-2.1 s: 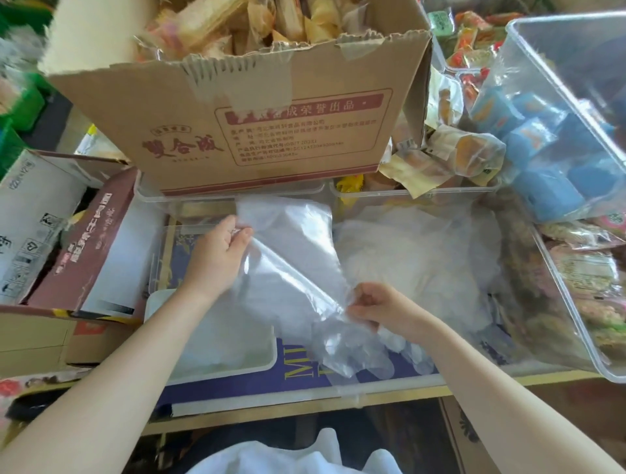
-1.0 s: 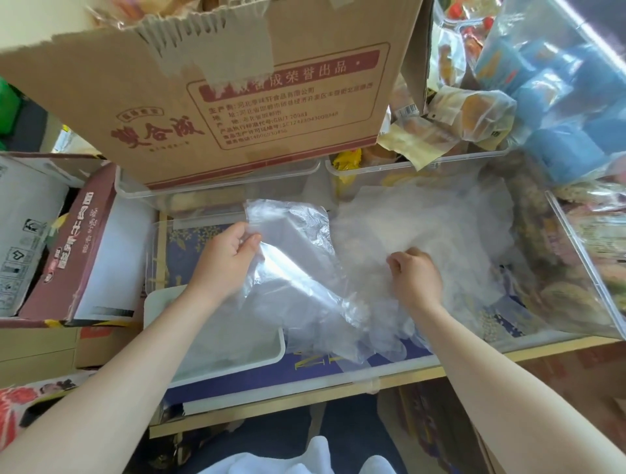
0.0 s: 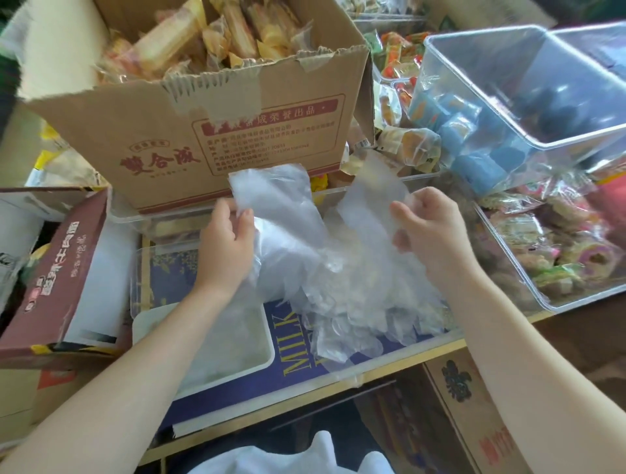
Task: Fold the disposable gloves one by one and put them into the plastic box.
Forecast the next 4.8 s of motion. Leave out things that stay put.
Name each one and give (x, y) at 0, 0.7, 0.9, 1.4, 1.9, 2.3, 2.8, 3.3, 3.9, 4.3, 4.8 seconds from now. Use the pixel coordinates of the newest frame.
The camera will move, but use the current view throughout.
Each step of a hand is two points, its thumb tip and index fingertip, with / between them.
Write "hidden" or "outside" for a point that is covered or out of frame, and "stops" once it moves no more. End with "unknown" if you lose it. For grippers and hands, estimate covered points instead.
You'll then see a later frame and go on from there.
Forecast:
clear disposable gloves: (284, 235) (303, 287) (300, 286) (295, 277) (337, 266) (358, 260) (357, 260) (349, 267) (307, 284) (311, 283) (314, 268)
clear disposable glove: (377, 230) (329, 282) (321, 282) hidden hidden hidden hidden hidden hidden hidden hidden
clear disposable glove: hidden hidden hidden hidden hidden hidden hidden hidden (387, 260) (387, 262) (407, 243)
left hand: (247, 209)/(246, 218) (306, 248)/(306, 253) (305, 256)/(314, 244) (286, 255)/(314, 231) (298, 269)/(317, 248) (308, 264)/(312, 269) (329, 228)/(327, 235) (305, 226)/(314, 240) (270, 240)/(282, 245) (284, 242)/(278, 263) (287, 221)/(291, 232)
right hand: (392, 203)/(406, 213) (320, 214)/(321, 237) (334, 207)/(305, 241) (342, 226)/(328, 240) (360, 229)/(362, 224) (386, 221)/(386, 228) (380, 215)/(380, 225) (364, 252)/(370, 251) (383, 250)/(390, 232) (400, 240)/(404, 247) (426, 190)/(419, 201)

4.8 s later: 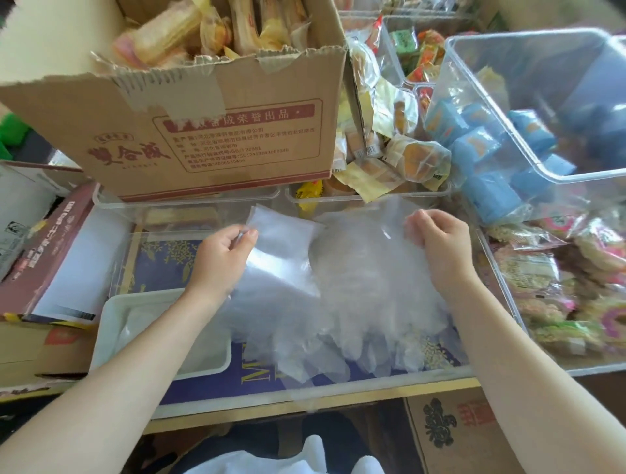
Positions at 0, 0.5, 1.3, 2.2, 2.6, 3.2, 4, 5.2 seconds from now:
clear disposable gloves: (274, 281) (266, 251) (291, 289) (307, 292) (294, 302) (305, 280) (274, 268) (281, 254)
clear disposable glove: (383, 269) (408, 259) (307, 286) hidden hidden hidden hidden hidden
left hand: (253, 228)/(255, 240) (255, 203)/(269, 210) (294, 227)/(310, 243) (293, 244)/(308, 254) (278, 263)/(285, 273) (262, 265)/(262, 262) (240, 270)/(240, 256) (240, 256)/(244, 228)
right hand: (415, 212)/(405, 224) (409, 191)/(411, 206) (301, 221)/(297, 241) (365, 254)/(340, 251) (345, 278)/(323, 267) (342, 242)/(334, 264) (310, 263)/(309, 259) (324, 257)/(313, 254)

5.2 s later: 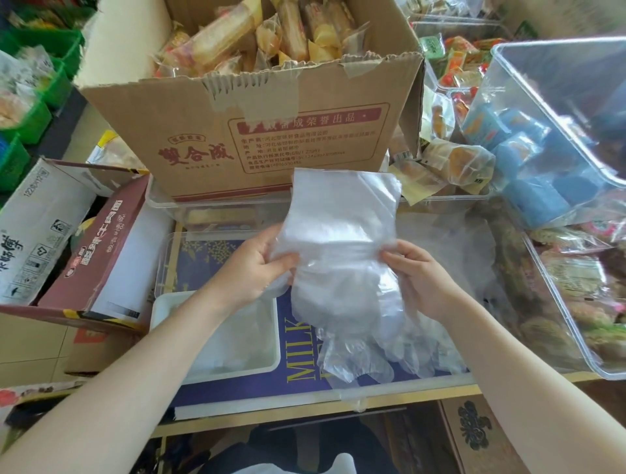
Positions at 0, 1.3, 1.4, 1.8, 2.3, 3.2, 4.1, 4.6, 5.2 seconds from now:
clear disposable gloves: (342, 254) (320, 279) (315, 282) (327, 291) (339, 281) (337, 293) (296, 293) (261, 325) (216, 340)
left hand: (304, 256)/(310, 228) (296, 245)/(286, 234) (309, 246)/(302, 238) (301, 227)/(287, 197) (322, 224)/(309, 229) (333, 259)/(324, 256) (288, 263)/(286, 258) (250, 279)/(246, 250) (183, 319)/(187, 329)
right hand: (379, 258)/(373, 255) (356, 284)/(368, 256) (341, 276)/(351, 232) (323, 249)/(355, 260) (368, 277)/(361, 270) (333, 237)/(339, 260) (311, 247)/(300, 235) (244, 262)/(250, 266) (252, 302)/(251, 307)

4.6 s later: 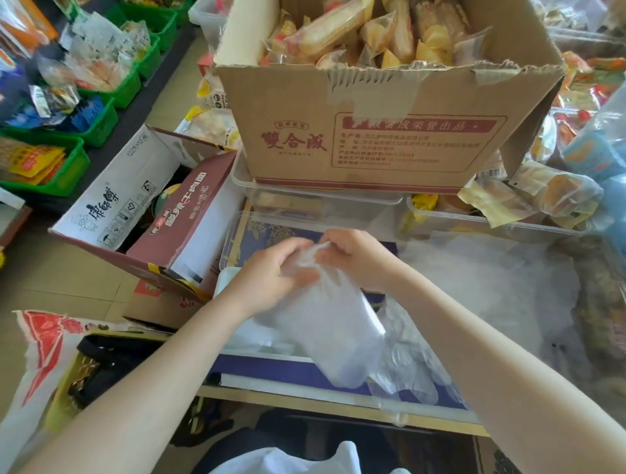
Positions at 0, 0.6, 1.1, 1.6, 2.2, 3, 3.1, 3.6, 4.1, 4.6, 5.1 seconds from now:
clear disposable gloves: (328, 318) (267, 320) (274, 321) (270, 319) (276, 322) (279, 316) stops
clear disposable glove: hidden hidden hidden hidden hidden hidden hidden (469, 305) (457, 297) (482, 283) (438, 305)
left hand: (323, 270)/(321, 241) (242, 294)/(242, 304) (264, 325)/(253, 319) (254, 315)/(266, 297) (237, 348)/(251, 319) (372, 291)/(379, 291) (393, 291)/(402, 292) (448, 294)/(445, 265) (420, 280)/(404, 253) (474, 283)/(472, 283) (417, 267)/(427, 272)
right hand: (317, 252)/(321, 258) (307, 292)/(305, 296) (325, 299)/(319, 283) (274, 337)/(277, 337) (310, 325)/(298, 299) (472, 315)/(491, 298) (475, 319)/(494, 304) (492, 300)/(500, 301) (494, 281)/(508, 268) (493, 259)/(504, 251) (460, 294)/(468, 299)

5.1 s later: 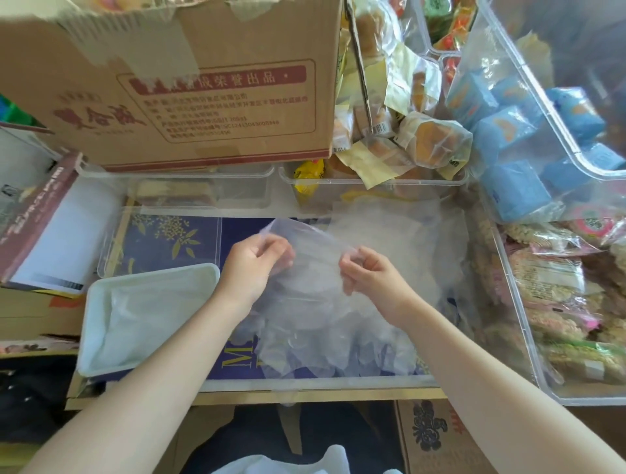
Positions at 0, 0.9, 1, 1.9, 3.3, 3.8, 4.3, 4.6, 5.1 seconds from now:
clear disposable glove: (305, 279) (268, 229) (260, 226) (237, 220) (260, 259) (245, 268) (271, 268) (276, 267) (287, 244)
clear disposable glove: hidden (374, 256) (372, 253) (345, 260) (281, 254) (276, 263) hidden hidden hidden
left hand: (285, 242)/(291, 246) (224, 211)/(252, 214) (215, 208)/(242, 209) (201, 191)/(231, 200) (252, 217)/(274, 201) (245, 222)/(268, 222) (224, 184)/(267, 212) (254, 209)/(260, 209) (244, 208)/(261, 211)
right hand: (339, 263)/(342, 268) (385, 219)/(386, 222) (393, 214)/(389, 218) (358, 203)/(359, 221) (270, 213)/(258, 223) (273, 260)/(242, 238) (318, 219)/(315, 227) (321, 225)/(317, 215) (343, 187)/(343, 195)

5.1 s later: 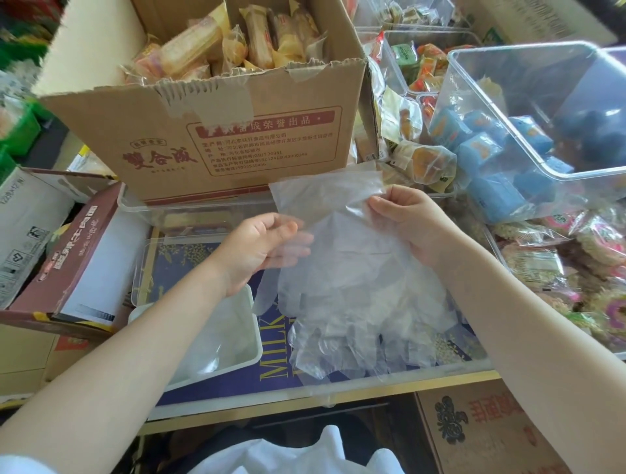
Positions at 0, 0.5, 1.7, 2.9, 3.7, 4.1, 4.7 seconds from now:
clear disposable glove: (333, 249) (339, 246) (350, 227) (351, 275) (374, 266) (370, 247) (331, 294)
left hand: (296, 222)/(304, 225) (288, 224)/(299, 232) (277, 247)/(295, 258) (328, 242)/(332, 239) (374, 211)/(382, 214) (339, 224)/(362, 229) (302, 252)/(309, 258)
right hand: (369, 201)/(372, 206) (375, 198)/(374, 194) (398, 187)/(389, 185) (368, 235)/(375, 233) (359, 212)/(358, 220) (393, 184)/(396, 181) (348, 252)/(346, 251)

